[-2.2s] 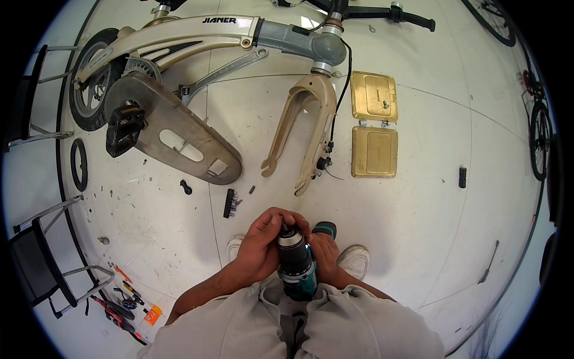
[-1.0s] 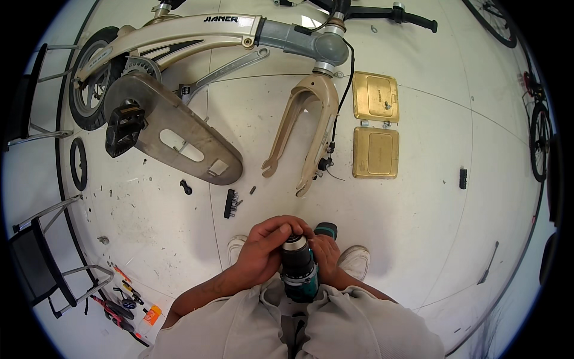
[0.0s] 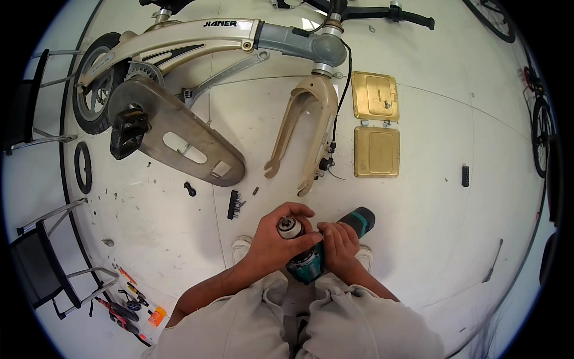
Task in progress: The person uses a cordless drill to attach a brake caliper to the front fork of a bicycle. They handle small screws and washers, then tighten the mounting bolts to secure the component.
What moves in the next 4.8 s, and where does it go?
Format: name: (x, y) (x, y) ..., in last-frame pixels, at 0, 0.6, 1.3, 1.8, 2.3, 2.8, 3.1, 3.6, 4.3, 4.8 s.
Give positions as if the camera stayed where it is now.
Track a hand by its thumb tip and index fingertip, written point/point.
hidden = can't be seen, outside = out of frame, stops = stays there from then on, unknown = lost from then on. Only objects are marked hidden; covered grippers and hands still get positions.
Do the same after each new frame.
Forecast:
teal and black cordless drill: (309, 254) (322, 251) (315, 258) (311, 253) (311, 259) (311, 258) (312, 258) (314, 258) (309, 259) (388, 229)
small metal screwdriver bit: (284, 221) (312, 204) (306, 215) (286, 214) (291, 214) (291, 210) (291, 208) (295, 207) hidden hidden
left hand: (317, 242)/(315, 218) (310, 245)/(309, 203) (312, 256)/(321, 218) (317, 238)/(310, 207) (317, 248)/(313, 220) (317, 247)/(312, 211) (315, 245)/(313, 210) (317, 248)/(318, 205) (302, 235)/(315, 211) (321, 232)/(323, 221)
right hand: (322, 238)/(326, 225) (331, 233)/(343, 216) (324, 238)/(328, 223) (325, 233)/(330, 220) (320, 242)/(330, 222) (321, 242)/(332, 219) (322, 239)/(332, 217) (324, 235)/(329, 215) (325, 239)/(330, 226) (373, 220)/(410, 206)

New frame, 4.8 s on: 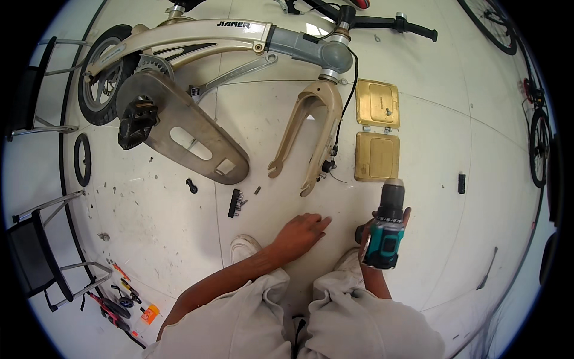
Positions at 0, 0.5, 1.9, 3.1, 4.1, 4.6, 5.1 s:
teal and black cordless drill: (385, 232) (347, 251) (313, 280) (313, 281) (309, 280) (306, 272) (307, 267)
small metal screwdriver bit: hidden (307, 221) (292, 264) (296, 257) (296, 249) (296, 222) (268, 201)
left hand: (319, 233)/(322, 223) (309, 227)/(307, 216) (286, 258)/(292, 255) (290, 260)/(292, 248) (289, 244)/(293, 235) (286, 212)/(296, 216) (260, 204)/(274, 195)
right hand: (371, 222)/(407, 210) (361, 224)/(343, 225) (305, 258)/(310, 253) (308, 262)/(318, 252) (302, 262)/(311, 252) (305, 254)/(310, 239) (316, 243)/(312, 231)

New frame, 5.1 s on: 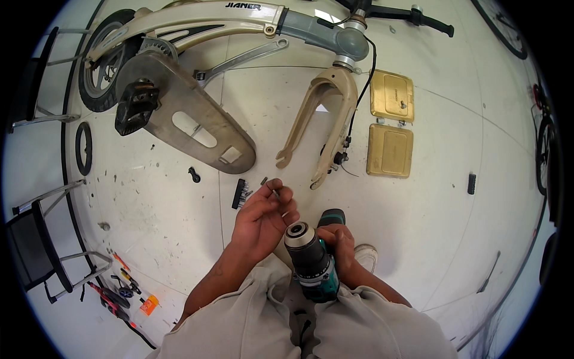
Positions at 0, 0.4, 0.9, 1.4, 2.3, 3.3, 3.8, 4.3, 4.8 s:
small metal screwdriver bit: (276, 193) hidden hidden hidden hidden hidden (285, 217) hidden hidden
left hand: (268, 196)/(283, 187) (313, 283)/(322, 244) (309, 282)/(316, 246) (308, 258)/(310, 232) (317, 272)/(325, 241) (321, 276)/(331, 244) (291, 234)/(308, 206) (304, 232)/(309, 233) (302, 233)/(309, 237)
right hand: (325, 239)/(321, 226) (320, 245)/(323, 230) (309, 247)/(311, 227) (313, 239)/(314, 221) stops

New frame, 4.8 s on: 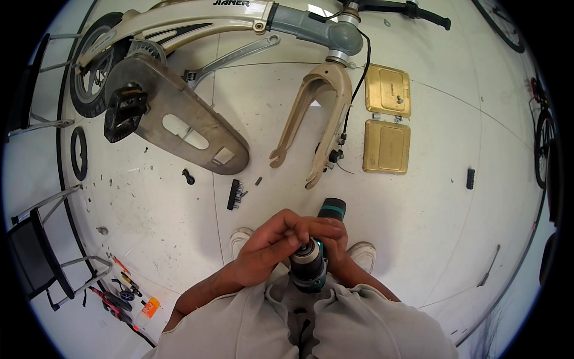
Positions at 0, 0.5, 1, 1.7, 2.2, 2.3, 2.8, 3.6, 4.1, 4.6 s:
small metal screwdriver bit: hidden hidden (305, 224) (309, 200) (316, 211) (316, 210) (317, 217) (308, 208) (317, 215) (319, 218)
left hand: (297, 236)/(304, 240) (299, 234)/(305, 235) (293, 223)/(304, 217) (299, 193)/(310, 187) (306, 199)/(317, 197) (307, 200)/(319, 198) (308, 207)/(319, 206) (298, 199)/(311, 197) (308, 204)/(320, 202) (312, 207)/(323, 207)
right hand: (310, 242)/(312, 231) (318, 238)/(322, 223) (317, 232)/(321, 216) (313, 232)/(318, 219) (311, 237)/(315, 226) (311, 237)/(315, 227) (312, 237)/(313, 226) (314, 236)/(317, 220) (312, 237)/(315, 228) (313, 242)/(315, 230)

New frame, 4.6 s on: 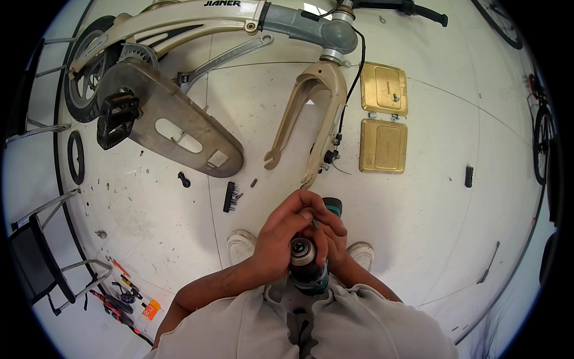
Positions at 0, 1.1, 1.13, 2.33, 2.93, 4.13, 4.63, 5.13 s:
teal and black cordless drill: (310, 268) (312, 267) (312, 267) (310, 265) (310, 262) (318, 258) (321, 255) (318, 258)
small metal screwdriver bit: (314, 222) (312, 222) (312, 222) (296, 235) (289, 232) (299, 219) (301, 216) (303, 222)
left hand: (306, 211)/(318, 211) (303, 211)/(317, 209) (303, 210)/(317, 209) (289, 224)/(304, 216) (282, 231)/(300, 210) (293, 219)/(307, 203) (292, 216)/(308, 199) (303, 225)/(316, 203)
right hand: (310, 244)/(312, 232) (311, 243)/(310, 229) (311, 243)/(310, 229) (312, 239)/(314, 225) (312, 238)/(313, 222) (311, 235)/(314, 219) stops

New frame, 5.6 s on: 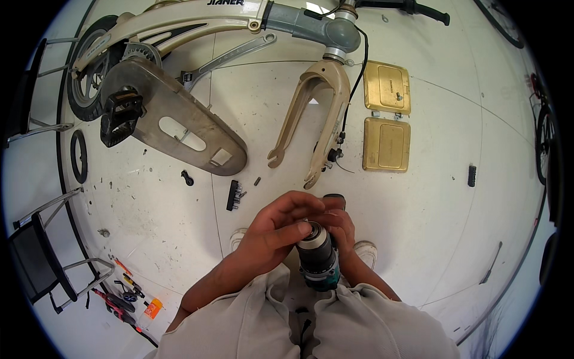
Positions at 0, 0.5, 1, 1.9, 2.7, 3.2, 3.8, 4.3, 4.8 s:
small metal screwdriver bit: (307, 223) (310, 215) (309, 212) hidden (312, 214) (309, 214) (312, 218) stops
left hand: (308, 222)/(320, 210) (301, 209)/(321, 220) (299, 207)/(318, 216) unknown

